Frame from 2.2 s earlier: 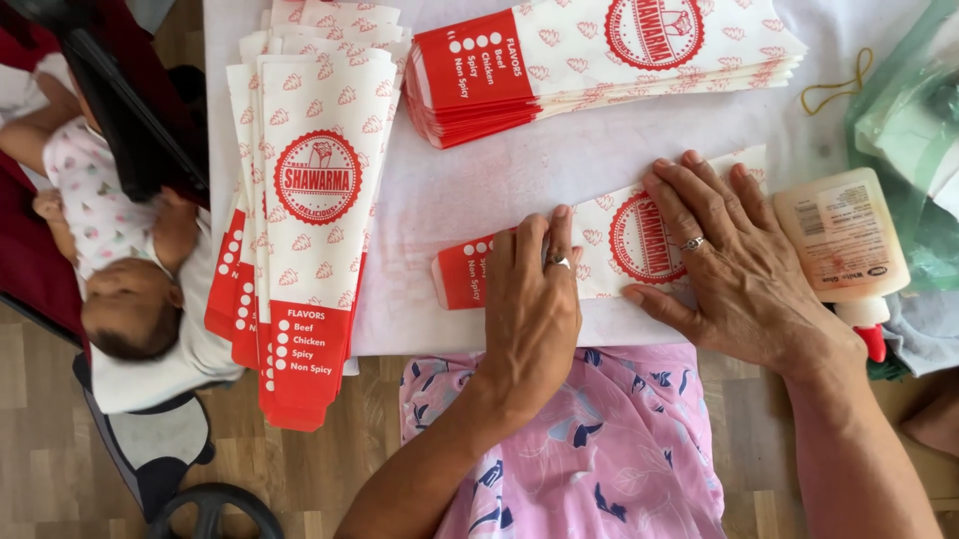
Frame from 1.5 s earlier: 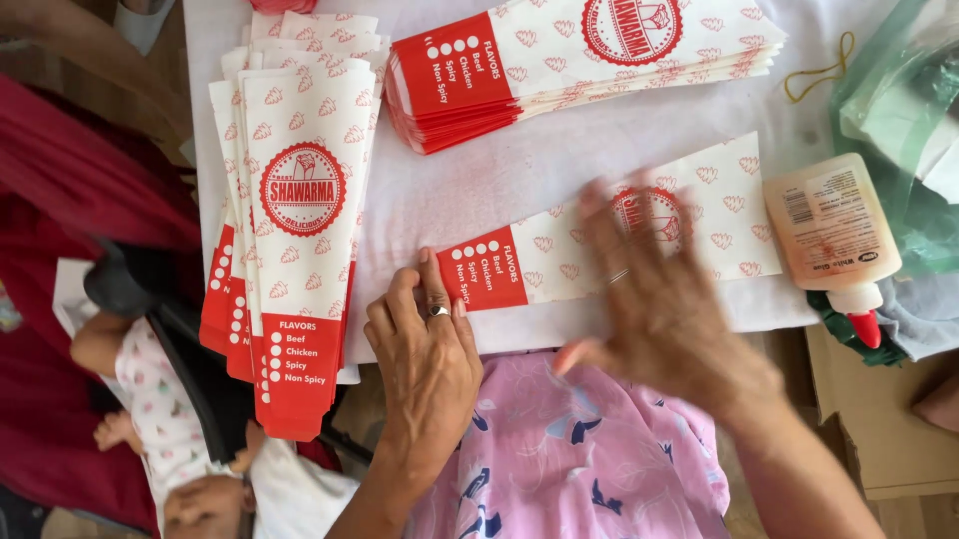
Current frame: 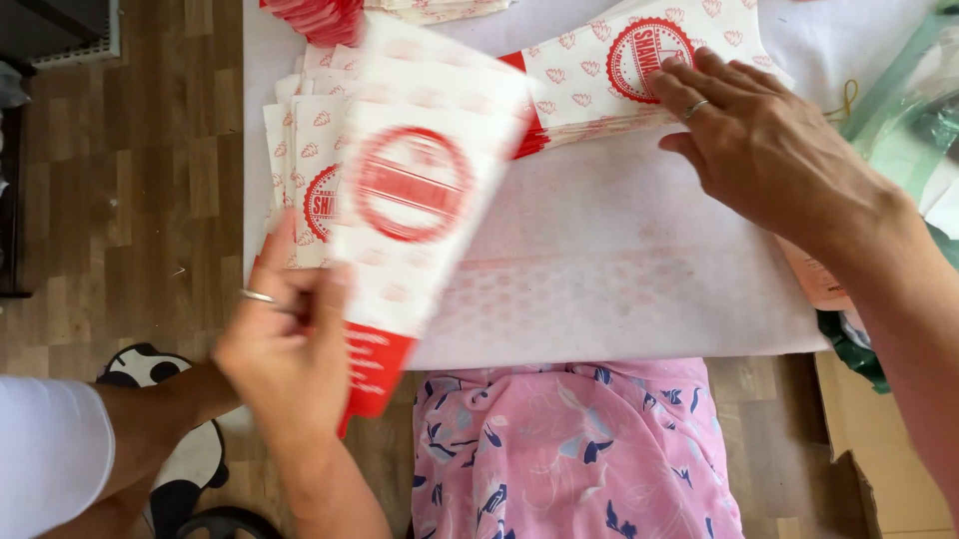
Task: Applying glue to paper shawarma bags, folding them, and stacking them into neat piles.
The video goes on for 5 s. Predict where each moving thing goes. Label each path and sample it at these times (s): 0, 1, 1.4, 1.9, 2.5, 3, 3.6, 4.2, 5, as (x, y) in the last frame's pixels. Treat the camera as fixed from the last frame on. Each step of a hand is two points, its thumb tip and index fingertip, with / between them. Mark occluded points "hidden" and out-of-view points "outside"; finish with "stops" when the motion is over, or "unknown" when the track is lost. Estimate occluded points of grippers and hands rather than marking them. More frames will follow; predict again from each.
red and white shawarma paper bag: (412, 225) (342, 245) stops
red and white shawarma paper bag: (614, 75) (620, 269) (619, 273) (620, 266) (615, 267) (616, 272) (622, 271) stops
white glue bottle with red nozzle: (821, 273) (821, 273) (837, 255) (908, 304) (882, 306) (588, 328) (922, 329) (927, 309) (852, 239)
left hand: (346, 279)/(295, 223) (541, 330)/(543, 308) (530, 306)/(523, 299) (514, 285)/(510, 280) (509, 282)/(505, 277) (505, 273)/(504, 274) (509, 280)/(506, 274) (514, 288)/(511, 280) (529, 333)/(539, 317)
right hand: (667, 134)/(660, 70) (742, 327)/(717, 298) (834, 274)/(893, 227) (943, 330)/(935, 301) (888, 325)/(898, 321) (575, 361)/(622, 314) (948, 351)/(949, 366) outside (741, 311)/(732, 297)

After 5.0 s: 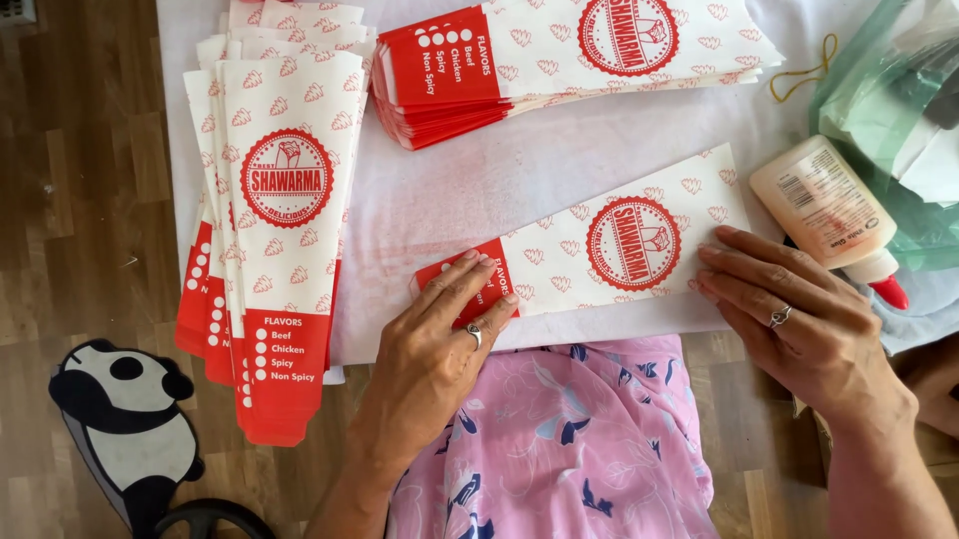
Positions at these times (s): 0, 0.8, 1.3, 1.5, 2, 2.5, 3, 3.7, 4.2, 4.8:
red and white shawarma paper bag: (592, 255) (587, 253) (582, 257) (589, 258) (593, 318) (265, 262) (264, 252) stops
red and white shawarma paper bag: (577, 43) (577, 43) (577, 43) (577, 43) (567, 62) (584, 250) (582, 249) (589, 251) (585, 247) (588, 259)
white glue bottle with red nozzle: (827, 210) (827, 210) (827, 210) (827, 210) (827, 210) (827, 210) (806, 214) (831, 280) (852, 278) (525, 321)
left hand: (498, 327)/(507, 310) (492, 329)/(486, 298) (544, 302)/(512, 244) (471, 319)/(407, 262) (485, 372)/(495, 334) (253, 300)/(211, 241) (512, 318)/(512, 286) (490, 266)/(487, 269) (485, 265)/(480, 254) (480, 258)/(479, 260)
right hand: (712, 293)/(703, 278) (614, 291)/(620, 185) (618, 311)/(629, 187) (630, 321)/(648, 178) (615, 118)/(589, 69) (702, 278)/(691, 243) (779, 253)/(862, 195) (822, 301)/(882, 265) (850, 295)/(869, 289) (523, 351)/(567, 304)

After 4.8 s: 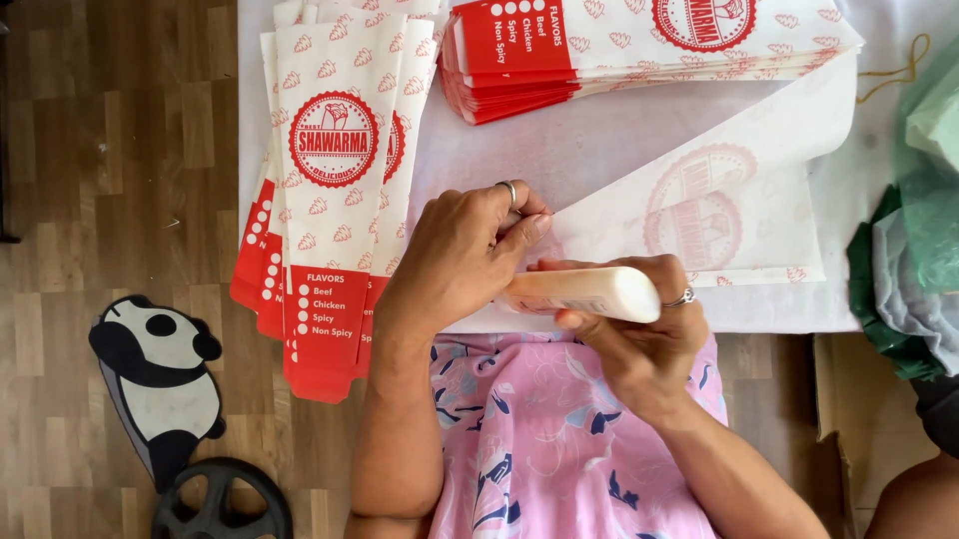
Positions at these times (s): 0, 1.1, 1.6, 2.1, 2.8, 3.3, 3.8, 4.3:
red and white shawarma paper bag: (644, 240) (628, 229) (630, 230) (634, 234) (622, 251) (300, 196) (341, 225) (341, 225)
red and white shawarma paper bag: (652, 21) (652, 21) (652, 21) (652, 21) (652, 21) (630, 71) (625, 221) (627, 221)
white glue bottle with red nozzle: (584, 292) (922, 238) (922, 238) (922, 238) (922, 238) (922, 238) (902, 240) outside
left hand: (535, 228)/(532, 231) (593, 276)/(585, 235) (585, 275)/(579, 231) (657, 268)/(662, 200) (597, 339)/(601, 255) (261, 245)/(193, 196) (542, 286)/(546, 243) (536, 245)/(541, 226)
right hand: (570, 326)/(621, 282) (759, 259)/(759, 247) (700, 221)/(738, 131) (680, 251)/(739, 138) (695, 178)/(740, 135) (698, 110)/(652, 77) (877, 260)/(943, 212) outside

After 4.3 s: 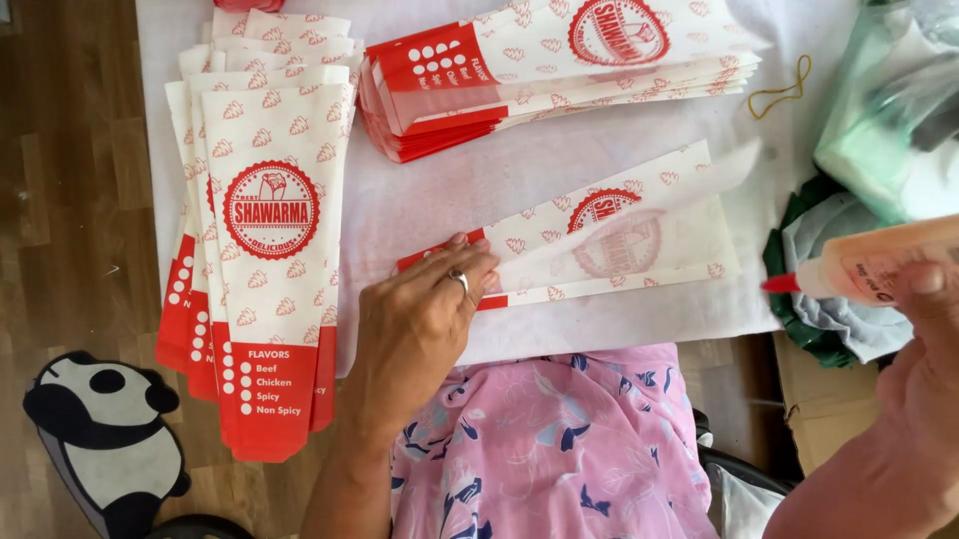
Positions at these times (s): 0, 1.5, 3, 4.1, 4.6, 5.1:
red and white shawarma paper bag: (569, 252) (560, 264) (597, 247) (585, 244) (583, 240) (584, 251)
white glue bottle with red nozzle: (892, 265) (561, 305) (819, 234) stops
left hand: (487, 278)/(489, 261) (473, 250)/(467, 255) (544, 301)/(544, 252) (568, 289)/(560, 222) (570, 291)/(557, 219) (585, 356)/(568, 232)
right hand: (915, 275)/(908, 247) (542, 338)/(604, 293) (619, 329)/(654, 251) (600, 271)/(671, 169) (620, 243)/(692, 139) (856, 332)/(856, 312)

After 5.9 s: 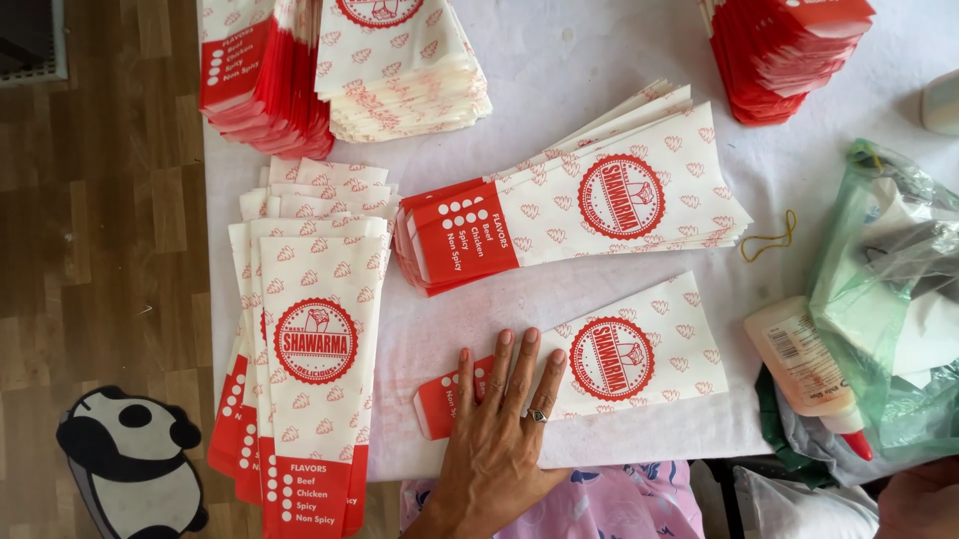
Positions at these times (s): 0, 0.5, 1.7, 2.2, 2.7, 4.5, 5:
red and white shawarma paper bag: (574, 368) (574, 368) (572, 380) (576, 387) (570, 383) (492, 222) (497, 340)
left hand: (582, 461)/(558, 351) (581, 454)/(557, 353) (574, 468)/(551, 365) (574, 465)/(555, 367) (567, 474)/(552, 358) (485, 287)/(467, 247) (498, 387)/(494, 335)
right hand: outside/(958, 422) outside/(950, 421) outside outside (947, 467)/(915, 438) unknown

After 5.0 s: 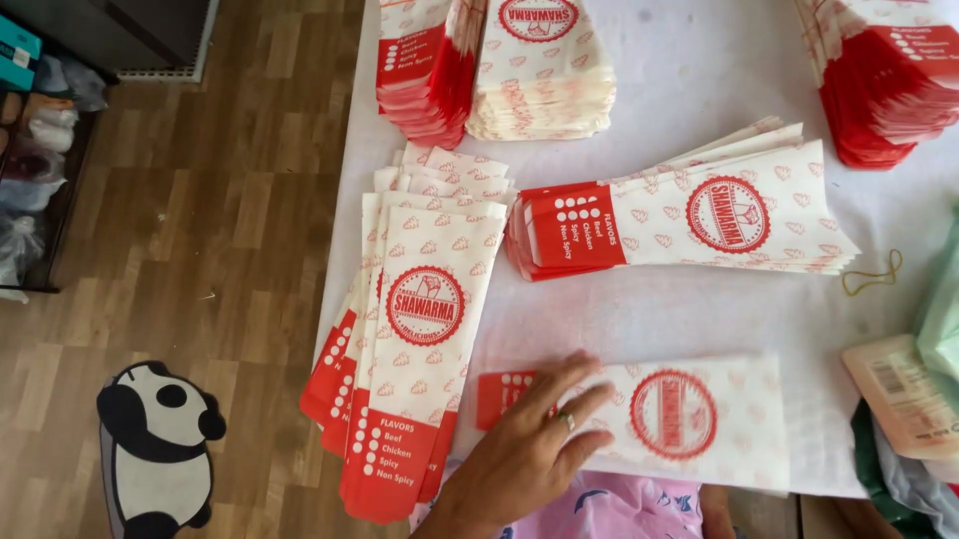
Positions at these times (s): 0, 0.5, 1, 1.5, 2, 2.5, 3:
red and white shawarma paper bag: (634, 410) (660, 412) (662, 402) (642, 468) (434, 381) (405, 330) (398, 356)
red and white shawarma paper bag: (689, 217) (689, 217) (689, 217) (689, 217) (681, 229) (687, 238) (647, 392)
left hand: (611, 452)/(611, 400) (645, 430)/(642, 381) (614, 452)/(572, 355) (624, 495)/(671, 442) (411, 371)/(382, 332) (449, 367)/(351, 289) (597, 461)/(595, 419)

